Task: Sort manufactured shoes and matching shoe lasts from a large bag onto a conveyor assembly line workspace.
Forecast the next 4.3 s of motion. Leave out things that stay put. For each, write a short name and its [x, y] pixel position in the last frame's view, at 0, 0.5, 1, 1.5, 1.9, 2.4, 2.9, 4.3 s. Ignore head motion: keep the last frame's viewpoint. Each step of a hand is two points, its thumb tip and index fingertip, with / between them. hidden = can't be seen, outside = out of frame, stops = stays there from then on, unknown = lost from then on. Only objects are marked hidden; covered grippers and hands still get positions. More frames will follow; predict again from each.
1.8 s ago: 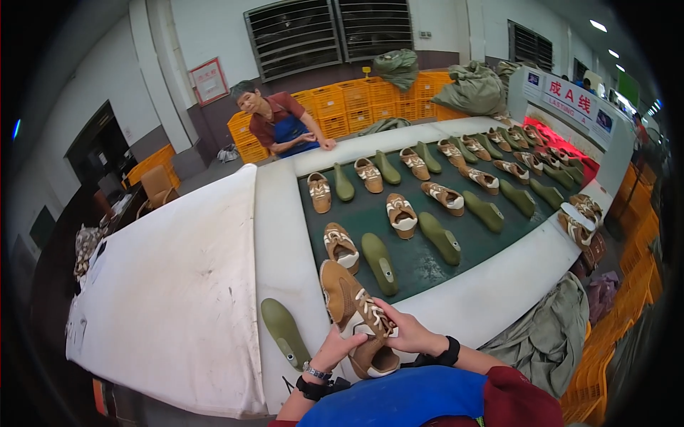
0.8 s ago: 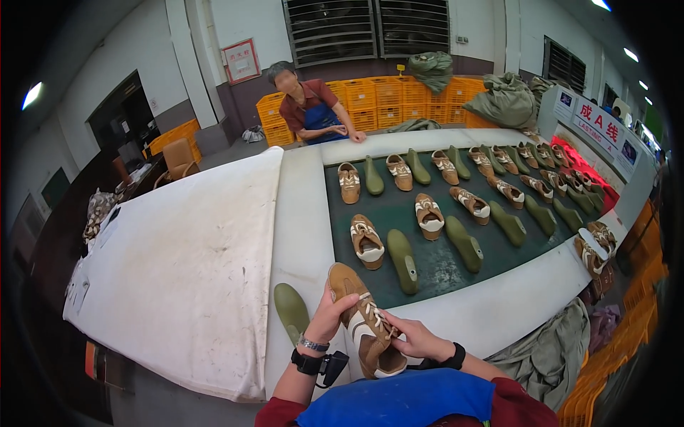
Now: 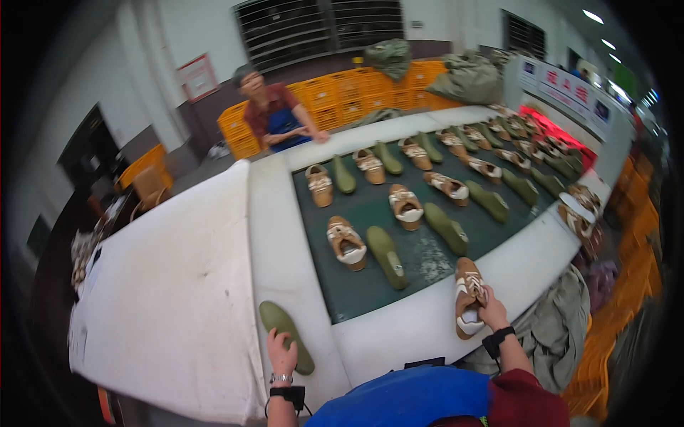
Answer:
green shoe last: [284, 334] [313, 335] [333, 315] [341, 313] [339, 330] [353, 271] stops
left hand: [293, 344]/[287, 337] [323, 350]/[324, 345] [346, 337]/[337, 326] [351, 333]/[343, 322] [348, 348]/[342, 333] [363, 289]/[355, 272] [363, 288]/[353, 269] [364, 304]/[350, 269]
right hand: [482, 310]/[485, 288] [477, 302]/[474, 293] [406, 278]/[398, 277] [423, 277]/[417, 276] [487, 302]/[490, 291] [487, 302]/[490, 293] [484, 304]/[486, 296] [478, 303]/[481, 298]

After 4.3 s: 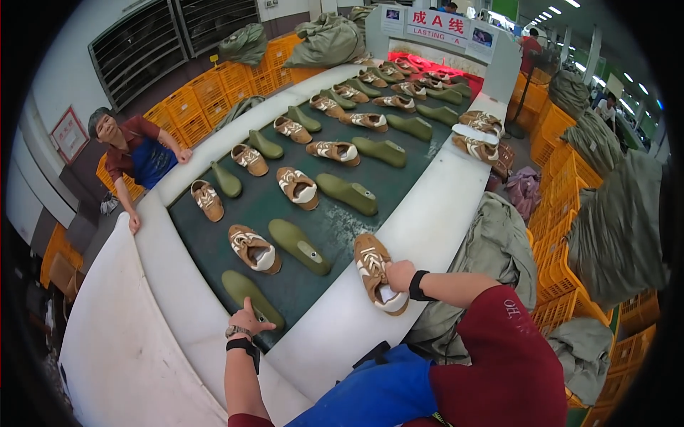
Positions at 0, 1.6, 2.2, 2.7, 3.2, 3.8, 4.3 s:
brown and white sneaker upper: [377, 273] [371, 271] [305, 335] [234, 294] [211, 277] [214, 261] [214, 256]
left hand: [274, 328]/[245, 297] [279, 334]/[269, 316] [349, 361]/[344, 331] [257, 348]/[247, 338] [221, 300]/[215, 286] [214, 321]/[203, 307] [223, 286]/[218, 281]
right hand: [393, 280]/[394, 273] [381, 277]/[383, 276] [331, 342]/[330, 334] [369, 292]/[364, 276] [400, 289]/[397, 277] [396, 287]/[392, 276] [399, 294]/[394, 282]

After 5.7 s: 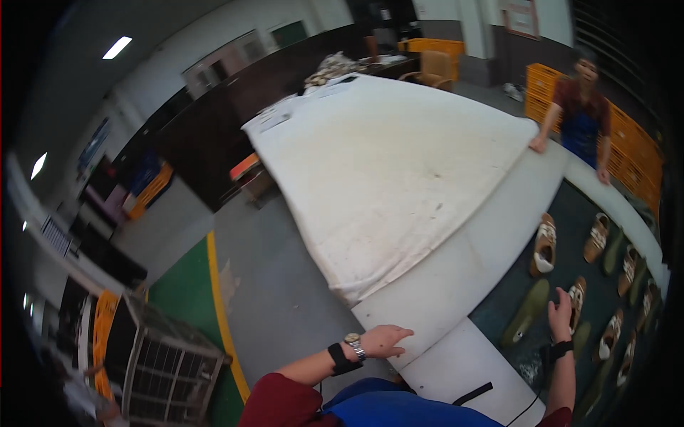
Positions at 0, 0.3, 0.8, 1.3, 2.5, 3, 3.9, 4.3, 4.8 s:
brown and white sneaker upper: [545, 246] [549, 241] [547, 277] [584, 298] stops
left hand: [400, 352]/[410, 334] [292, 387]/[284, 374] outside/[269, 419] [346, 390]/[363, 380] [146, 418]/[141, 422] outside unknown
right hand: [555, 306]/[561, 290] [543, 263]/[549, 250] [534, 288]/[538, 278] [438, 422]/[443, 412] [276, 411]/[277, 413] outside unknown

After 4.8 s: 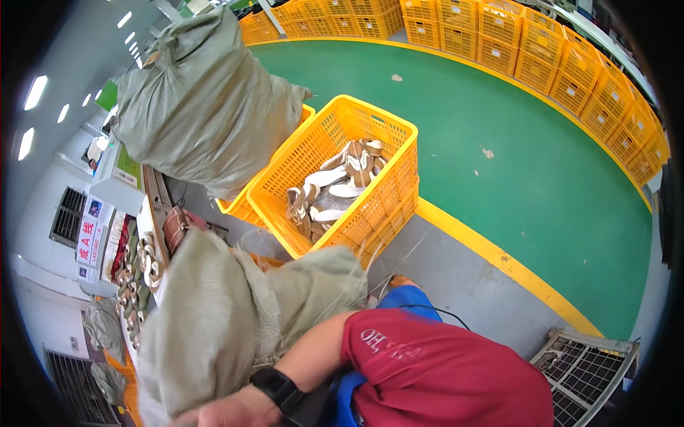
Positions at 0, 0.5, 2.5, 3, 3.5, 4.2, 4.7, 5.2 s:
gray-green woven sack of shoes: [235, 315] [264, 398] [185, 362] [192, 378] [182, 363] [172, 342] [197, 345] [200, 341]
left hand: [185, 340]/[180, 322] outside [212, 400]/[194, 393] [228, 409]/[219, 407] [213, 393]/[198, 397] [206, 398]/[199, 400] [207, 392]/[214, 388] [195, 393]/[186, 394]
right hand: outside [254, 366]/[246, 351] [227, 369]/[212, 361] [257, 390]/[258, 388] [148, 326]/[129, 318] [140, 284]/[137, 285] [178, 317]/[183, 316] [150, 308]/[147, 302]

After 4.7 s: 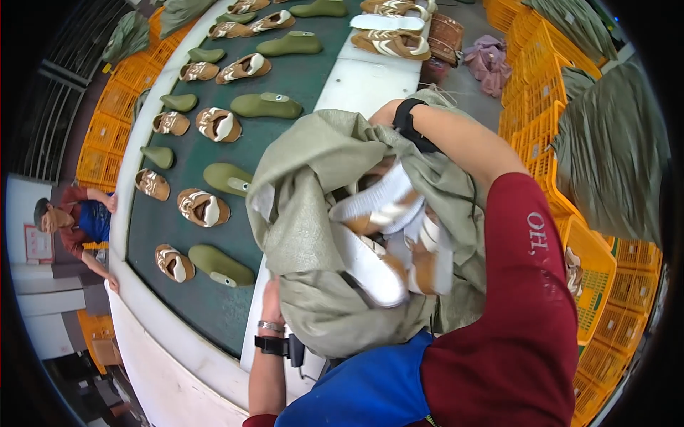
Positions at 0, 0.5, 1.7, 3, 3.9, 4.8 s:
gray-green woven sack of shoes: [363, 230] [377, 241] stops
brown and white sneaker upper: hidden hidden [237, 355] [219, 376] [224, 361] [224, 353]
brown and white sneaker upper: hidden hidden [350, 297] [209, 342] [228, 359] [231, 333]
left hand: [277, 272]/[289, 270] [260, 263]/[239, 246] [235, 365]/[237, 347] [210, 394]/[218, 367] [219, 366]/[218, 353] [222, 367]/[216, 346]
right hand: [371, 144]/[371, 145] [387, 103]/[388, 85] [354, 310]/[355, 295] [243, 366]/[242, 357] [261, 396]/[258, 400] [382, 203]/[406, 208]

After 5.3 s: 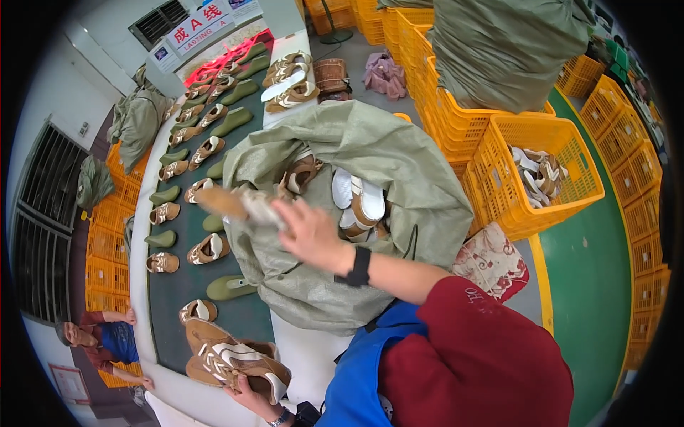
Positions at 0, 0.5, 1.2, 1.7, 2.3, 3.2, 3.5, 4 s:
brown and white sneaker upper: [235, 370] [238, 360] [213, 413] hidden hidden hidden hidden hidden
brown and white sneaker upper: [244, 206] [259, 337] [224, 407] [210, 415] [210, 415] [210, 415] [210, 415] hidden
brown and white sneaker upper: [368, 203] [368, 203] [364, 199] [316, 211] [256, 309] [235, 329] [224, 310] [231, 344]
brown and white sneaker upper: hidden hidden hidden hidden [360, 214] [354, 225] [332, 213] [250, 313]
left hand: [237, 376]/[225, 370] [261, 369]/[251, 355] [234, 414]/[213, 411] [223, 371]/[197, 360] [265, 317]/[248, 307] [251, 352]/[221, 342] [250, 333]/[231, 319] [277, 355]/[273, 339]
right hand: [284, 235]/[280, 204] [286, 374]/[256, 361] [369, 182]/[380, 179] [334, 228]/[348, 198] [361, 245]/[348, 225] [354, 217]/[359, 213] [358, 231]/[364, 224] [281, 326]/[280, 320]

